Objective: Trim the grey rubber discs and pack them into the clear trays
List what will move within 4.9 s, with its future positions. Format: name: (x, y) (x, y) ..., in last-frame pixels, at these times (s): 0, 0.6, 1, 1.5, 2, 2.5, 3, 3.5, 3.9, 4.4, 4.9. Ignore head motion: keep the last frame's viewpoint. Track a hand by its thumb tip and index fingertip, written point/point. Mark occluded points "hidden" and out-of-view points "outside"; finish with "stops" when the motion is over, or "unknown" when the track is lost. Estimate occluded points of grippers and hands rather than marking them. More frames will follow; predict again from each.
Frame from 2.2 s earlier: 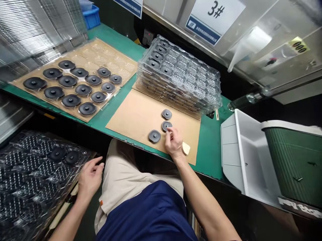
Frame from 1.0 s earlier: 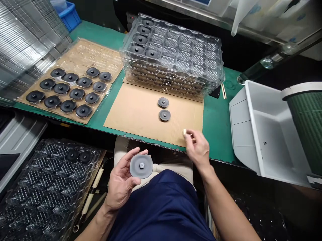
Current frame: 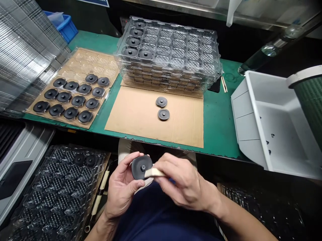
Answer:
grey rubber disc: (142, 167) (141, 167) (144, 166) (142, 169) (144, 172) (142, 169) (139, 164) (142, 179) (140, 164) (138, 177) (139, 175)
cream wedge-shaped pad: (154, 173) (157, 173) (160, 161) (157, 159) (152, 161) (150, 163) (148, 159) (133, 173) (142, 155) (132, 168) (130, 168)
left hand: (144, 179)/(137, 154) (139, 177)/(138, 152) (144, 176)/(139, 152) (130, 162)/(141, 152) (134, 162)/(145, 160) (132, 159)/(143, 154) (130, 158)/(139, 153) (136, 159)/(145, 160) (130, 160)/(137, 150) (131, 158)/(144, 164) (128, 160)/(137, 157)
right hand: (160, 173)/(151, 173) (160, 172)/(155, 174) (163, 167)/(159, 171) (161, 166)/(158, 168) (157, 165)/(155, 167) (154, 170)/(157, 173) (150, 164)/(155, 166) (141, 175)/(141, 169) (148, 157)/(150, 160) (140, 170)/(134, 165) (142, 167)/(138, 163)

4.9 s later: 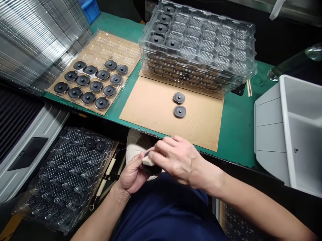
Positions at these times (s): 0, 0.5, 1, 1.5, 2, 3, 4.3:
grey rubber disc: (152, 168) (146, 153) (149, 151) (144, 147) (144, 154) (147, 161) (145, 153)
cream wedge-shaped pad: (147, 160) (159, 153) (159, 149) (154, 152) (159, 149) (160, 156) (156, 150)
left hand: (145, 151)/(154, 150) (136, 146)/(144, 140) (140, 150)/(144, 137) (143, 158)/(134, 138) (136, 159)/(138, 140) (138, 153)/(147, 146) (138, 152)/(143, 140)
right hand: (160, 160)/(156, 156) (165, 155)/(167, 159) (159, 155)/(163, 158) (157, 159)/(162, 165) (162, 157)/(171, 163) (164, 163)/(170, 168) (158, 158)/(164, 163)

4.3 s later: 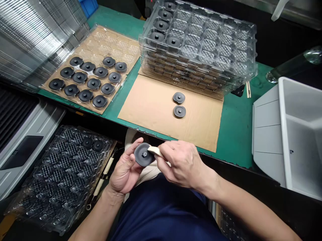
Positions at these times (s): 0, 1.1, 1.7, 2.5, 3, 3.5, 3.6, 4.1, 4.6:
grey rubber disc: (144, 155) (150, 167) (147, 162) (92, 73) (90, 52) (95, 53) stops
grey rubber disc: (180, 111) (180, 111) (180, 111) (180, 111) (180, 111) (180, 111) (180, 111) (185, 118) (172, 142)
cream wedge-shaped pad: (155, 151) (182, 132) (192, 122) (187, 123) (185, 121) (186, 120) (185, 120) (192, 119) (179, 140)
left hand: (136, 153)/(141, 141) (137, 170)/(150, 167) (136, 166)/(149, 164) (84, 67)/(80, 66) (84, 47)/(78, 46) (100, 43)/(99, 44) (123, 62)/(126, 63) (185, 118)/(187, 112) (177, 149)/(172, 130)
right hand: (158, 159)/(164, 164) (179, 136)/(177, 141) (192, 124)/(195, 131) (185, 125)/(187, 128) (186, 123)/(188, 129) (187, 122)/(187, 128) (187, 122)/(187, 127) (193, 121)/(191, 124) (181, 137)/(172, 140)

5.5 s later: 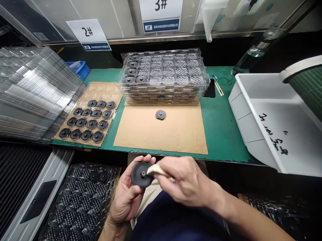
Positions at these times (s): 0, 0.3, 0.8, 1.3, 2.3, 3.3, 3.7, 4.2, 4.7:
grey rubber disc: (142, 174) (142, 170) (145, 173) (146, 173) (149, 175) (151, 178) (145, 170) (140, 165) (140, 166)
cream wedge-shaped pad: (157, 170) (158, 159) (158, 165) (157, 166) (161, 171) (152, 168) (152, 165) (148, 165) (140, 160)
left hand: (138, 184)/(141, 157) (135, 179)/(139, 155) (135, 167)/(143, 158) (136, 164)/(146, 158) (140, 166)/(151, 160) (145, 165)/(155, 174) (136, 161)/(146, 156) (130, 162)/(136, 152) (131, 162)/(138, 156)
right hand: (160, 175)/(170, 181) (160, 164)/(162, 171) (161, 173)/(167, 180) (160, 173)/(166, 177) (163, 171)/(170, 178) (158, 171)/(157, 169) (156, 168)/(160, 169) (150, 164)/(156, 168) (144, 165)/(148, 164)

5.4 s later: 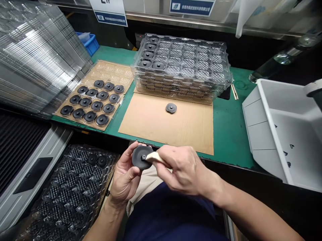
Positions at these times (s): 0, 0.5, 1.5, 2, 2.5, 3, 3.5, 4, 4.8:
grey rubber disc: (143, 157) (147, 159) (152, 162) (152, 162) (153, 164) (155, 174) (149, 152) (143, 154) (146, 158)
cream wedge-shaped pad: (155, 157) (159, 165) (168, 157) (168, 154) (165, 158) (156, 165) (154, 155) (158, 154) (164, 157)
left hand: (138, 165)/(135, 144) (141, 164)/(143, 145) (145, 154)/(154, 149) (147, 154)/(154, 150) (146, 156)/(154, 152) (153, 159)/(160, 166) (151, 163)/(142, 143) (141, 162)/(134, 144) (146, 168)/(137, 147)
right hand: (158, 162)/(166, 167) (163, 165)/(171, 171) (168, 162)/(177, 169) (169, 161)/(178, 167) (167, 161)/(173, 167) (164, 166)/(161, 165) (157, 162)/(165, 170) (160, 157)/(167, 164) (164, 162)/(168, 167)

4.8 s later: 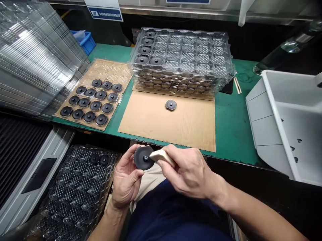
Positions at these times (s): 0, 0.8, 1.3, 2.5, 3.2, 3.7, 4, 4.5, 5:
grey rubber disc: (144, 158) (144, 159) (146, 158) (156, 162) (168, 163) (172, 167) (173, 170) stops
cream wedge-shaped pad: (161, 157) (157, 166) (158, 164) (185, 126) stops
left hand: (144, 168)/(135, 147) (148, 169)/(134, 152) (149, 170)/(137, 152) (145, 171)/(146, 147) (164, 161)/(165, 148) (163, 164)/(171, 167) (164, 170)/(173, 186) (163, 174)/(170, 189) (165, 173)/(170, 188)
right hand: (162, 161)/(167, 166) (159, 169)/(170, 175) (159, 167)/(172, 171) (182, 142)/(178, 148) (175, 164)/(167, 181) (180, 160)/(175, 177) (180, 160)/(175, 180) (179, 160)/(180, 182) (179, 162)/(181, 182)

